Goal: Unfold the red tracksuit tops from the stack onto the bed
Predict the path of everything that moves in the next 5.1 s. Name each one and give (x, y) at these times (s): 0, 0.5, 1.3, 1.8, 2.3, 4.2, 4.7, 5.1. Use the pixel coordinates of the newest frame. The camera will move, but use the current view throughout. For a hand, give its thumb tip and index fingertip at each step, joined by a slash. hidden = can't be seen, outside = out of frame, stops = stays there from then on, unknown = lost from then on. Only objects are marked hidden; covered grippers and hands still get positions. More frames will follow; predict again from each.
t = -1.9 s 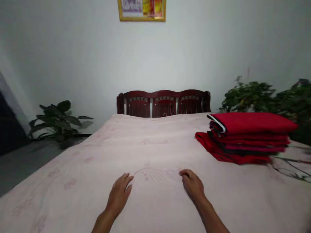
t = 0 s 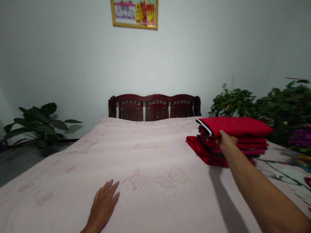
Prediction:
red, navy and white tracksuit top: (235, 127) (232, 129) (176, 175) (176, 177) (160, 184) (120, 185) (120, 189) (121, 186)
left hand: (116, 194)/(117, 183) (116, 193)/(117, 183) (114, 193)/(117, 184) (114, 192)/(117, 184) (111, 182)/(115, 178) unknown
right hand: (218, 132)/(225, 133) (208, 130)/(212, 129) (162, 166)/(162, 161) (195, 165)/(198, 161) (146, 225)/(142, 217) (169, 170)/(168, 170) stops

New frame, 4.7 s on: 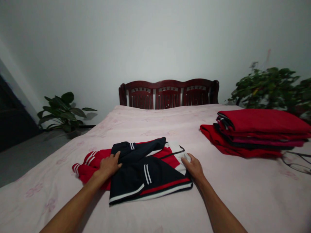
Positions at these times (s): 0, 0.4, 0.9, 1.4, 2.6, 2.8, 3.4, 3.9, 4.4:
red, navy and white tracksuit top: (136, 170) (138, 167) (138, 168) (134, 165) (135, 166) (135, 165) (132, 169) (115, 150) hidden
left hand: (120, 163)/(121, 155) (113, 140)/(113, 137) (127, 184)/(132, 180) unknown
right hand: (183, 157)/(182, 156) (183, 157)/(182, 156) (183, 157)/(182, 155) (185, 155)/(183, 154) (186, 155)/(186, 154) (187, 154)/(187, 154) (189, 153)/(190, 153) (185, 154)/(185, 152) (183, 157)/(182, 155)

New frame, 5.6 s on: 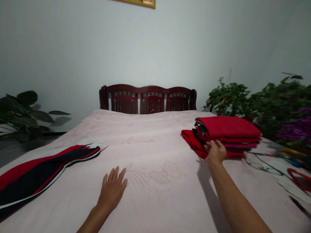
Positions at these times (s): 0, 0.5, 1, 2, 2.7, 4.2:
red, navy and white tracksuit top with badge: (228, 127) (229, 126) (228, 129) (160, 170) (122, 197) (115, 182)
left hand: (124, 180)/(124, 170) (124, 180)/(124, 169) (124, 179)/(124, 170) (121, 178)/(122, 169) (89, 168)/(97, 163) (38, 185)/(22, 178)
right hand: (209, 140)/(214, 140) (216, 128)/(224, 131) (214, 128)/(220, 128) (180, 160)/(184, 160) (145, 170)/(142, 164) (169, 156)/(170, 154)

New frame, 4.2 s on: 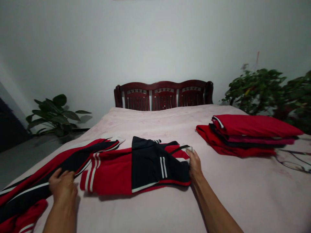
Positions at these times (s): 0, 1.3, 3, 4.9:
red, navy and white tracksuit top with badge: (137, 168) (141, 179) (156, 179) (79, 161)
left hand: (78, 168)/(67, 161) (140, 163)/(141, 155) (140, 197)/(149, 172) (138, 176)/(139, 166)
right hand: (184, 150)/(185, 148) (183, 153)/(183, 151) (197, 149)/(195, 148) (244, 128)/(255, 131)

